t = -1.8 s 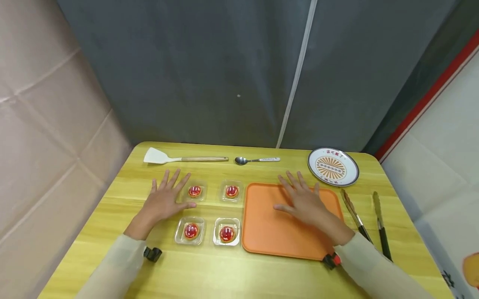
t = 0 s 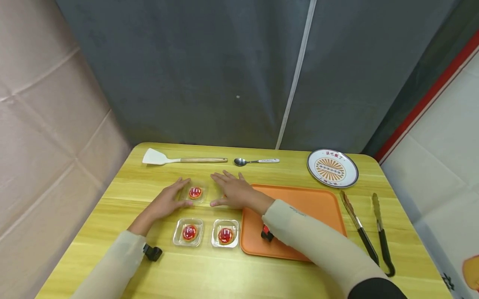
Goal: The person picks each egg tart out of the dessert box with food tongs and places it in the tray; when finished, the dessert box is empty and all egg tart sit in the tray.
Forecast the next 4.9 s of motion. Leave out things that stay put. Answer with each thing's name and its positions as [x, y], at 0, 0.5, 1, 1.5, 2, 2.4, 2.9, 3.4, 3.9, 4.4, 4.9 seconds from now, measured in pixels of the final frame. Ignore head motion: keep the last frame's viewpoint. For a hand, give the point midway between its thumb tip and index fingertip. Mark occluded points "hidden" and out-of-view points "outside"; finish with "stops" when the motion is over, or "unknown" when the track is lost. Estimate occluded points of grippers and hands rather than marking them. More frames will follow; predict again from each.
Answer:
clear plastic dessert box lid: [195, 193] [201, 191] [200, 191] [200, 191] [200, 191] [200, 191] [200, 189] [198, 183] [195, 174] [194, 177] [190, 179]
left hand: [190, 191] [196, 189] [195, 189] [195, 190] [196, 189] [196, 189] [195, 186] [193, 180] [189, 173] [189, 176] [183, 177]
right hand: [209, 190] [205, 191] [205, 191] [204, 192] [204, 191] [203, 190] [203, 189] [201, 184] [196, 173] [200, 174] [195, 172]

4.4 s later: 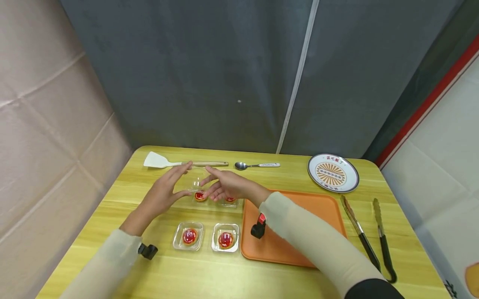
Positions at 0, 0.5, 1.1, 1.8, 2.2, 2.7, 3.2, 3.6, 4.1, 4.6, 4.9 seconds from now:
clear plastic dessert box lid: [195, 180] [191, 183] [180, 186] [175, 192] stops
left hand: [190, 180] [183, 181] [171, 184] [167, 190] [168, 192] [167, 193] [170, 201] [185, 226] [188, 238] stops
right hand: [201, 177] [196, 175] [183, 186] [179, 191] [181, 193] [182, 192] [186, 202] [190, 224] [195, 238] stops

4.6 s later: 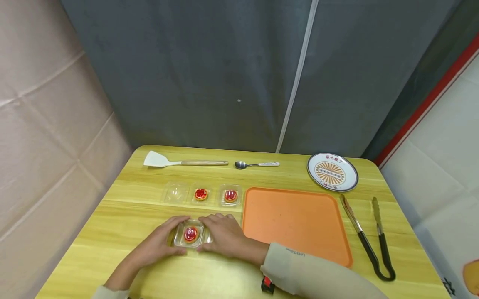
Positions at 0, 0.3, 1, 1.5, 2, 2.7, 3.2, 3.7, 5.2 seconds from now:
left hand: [187, 236] [189, 235] [190, 236] [191, 236] [191, 235] [191, 236] [190, 234] [192, 236] [188, 226]

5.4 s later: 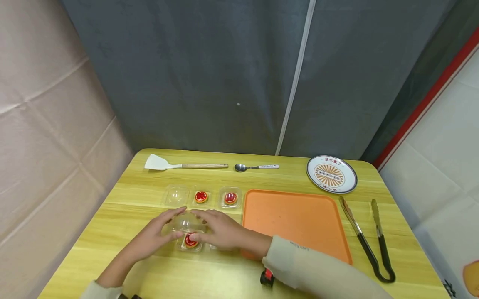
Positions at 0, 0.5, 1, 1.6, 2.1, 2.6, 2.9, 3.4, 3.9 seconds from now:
clear plastic dessert box lid: [189, 224] [182, 223] [172, 221] [160, 225] [161, 229] stops
left hand: [183, 221] [177, 220] [170, 220] [155, 223] [156, 227] [158, 230] [157, 229] [167, 217] [197, 194]
right hand: [188, 224] [186, 217] [177, 215] [163, 222] [166, 228] [167, 231] [167, 229] [172, 223] [193, 214]

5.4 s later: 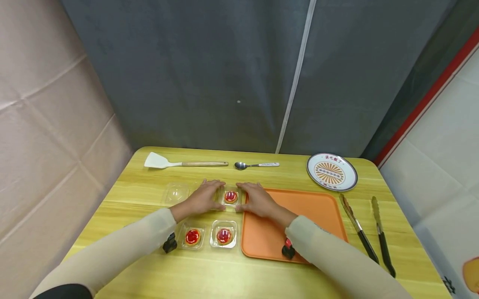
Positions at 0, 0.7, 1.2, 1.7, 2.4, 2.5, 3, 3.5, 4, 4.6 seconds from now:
clear plastic dessert box lid: [231, 197] [230, 197] [230, 197] [229, 193] [228, 180] [228, 180] [227, 179] stops
left hand: [225, 197] [224, 196] [224, 198] [225, 195] [222, 176] [222, 176] [223, 174] [221, 171] [220, 175] [214, 171]
right hand: [235, 198] [235, 197] [234, 197] [233, 192] [237, 174] [237, 175] [235, 176] [232, 170] [231, 174] [234, 174]

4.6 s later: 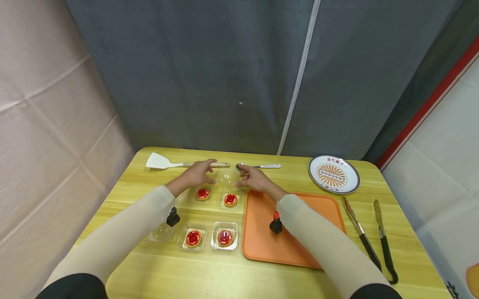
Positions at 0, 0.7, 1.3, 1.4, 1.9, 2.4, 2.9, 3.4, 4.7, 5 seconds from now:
clear plastic dessert box lid: [225, 236] [225, 236] [225, 236] [225, 236] [225, 236] [225, 236] [225, 235] [226, 232] [244, 189] [254, 181]
left hand: [215, 172] [217, 209] [218, 238] [218, 239] [219, 239] [219, 237] [219, 236] [219, 236] [239, 189] [250, 181]
right hand: [235, 175] [237, 195] [232, 232] [231, 235] [232, 239] [229, 240] [229, 237] [230, 233] [252, 191] [261, 183]

